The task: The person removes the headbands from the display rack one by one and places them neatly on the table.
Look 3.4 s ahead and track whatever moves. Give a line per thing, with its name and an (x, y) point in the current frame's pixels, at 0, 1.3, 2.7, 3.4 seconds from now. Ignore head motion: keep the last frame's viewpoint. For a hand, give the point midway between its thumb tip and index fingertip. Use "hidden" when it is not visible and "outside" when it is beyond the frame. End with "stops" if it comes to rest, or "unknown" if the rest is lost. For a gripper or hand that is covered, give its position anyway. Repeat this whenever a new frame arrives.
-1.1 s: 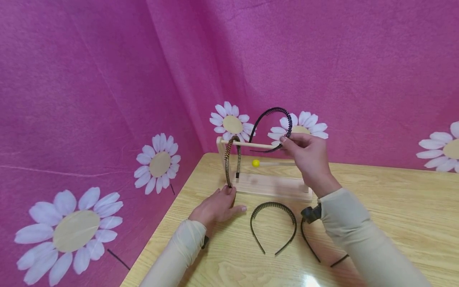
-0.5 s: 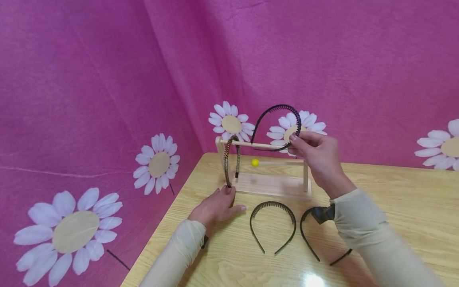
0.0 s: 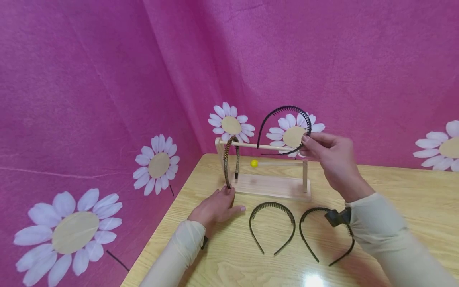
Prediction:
black toothed headband: (293, 108) (314, 126) (344, 148) (356, 164)
right hand: (301, 138) (334, 149) (368, 169) (382, 183)

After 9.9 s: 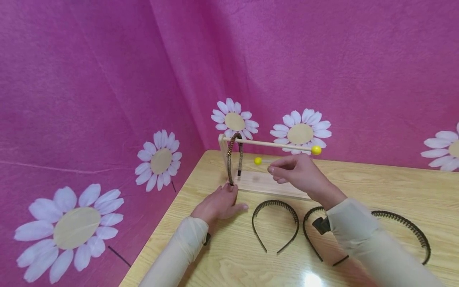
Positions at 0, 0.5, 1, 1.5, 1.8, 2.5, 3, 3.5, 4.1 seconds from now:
brown patterned toothed headband: (235, 136) (235, 136) (235, 136) (235, 137) (235, 136) (235, 134) (237, 125) (239, 114) (247, 99)
right hand: (270, 168) (254, 166) (240, 166) (232, 165) (228, 166) (233, 162) (237, 156) (239, 149) (245, 141)

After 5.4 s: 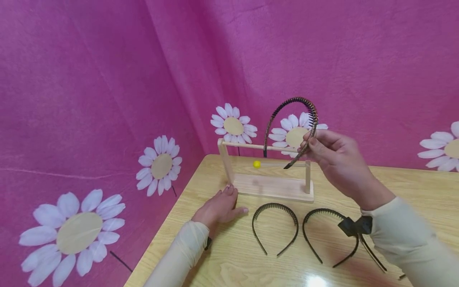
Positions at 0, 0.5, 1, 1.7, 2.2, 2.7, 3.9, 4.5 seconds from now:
brown patterned toothed headband: (302, 100) (326, 113) (356, 129) (396, 154) (429, 172) hidden outside outside
right hand: (304, 140) (337, 151) (374, 163) (423, 183) outside unknown

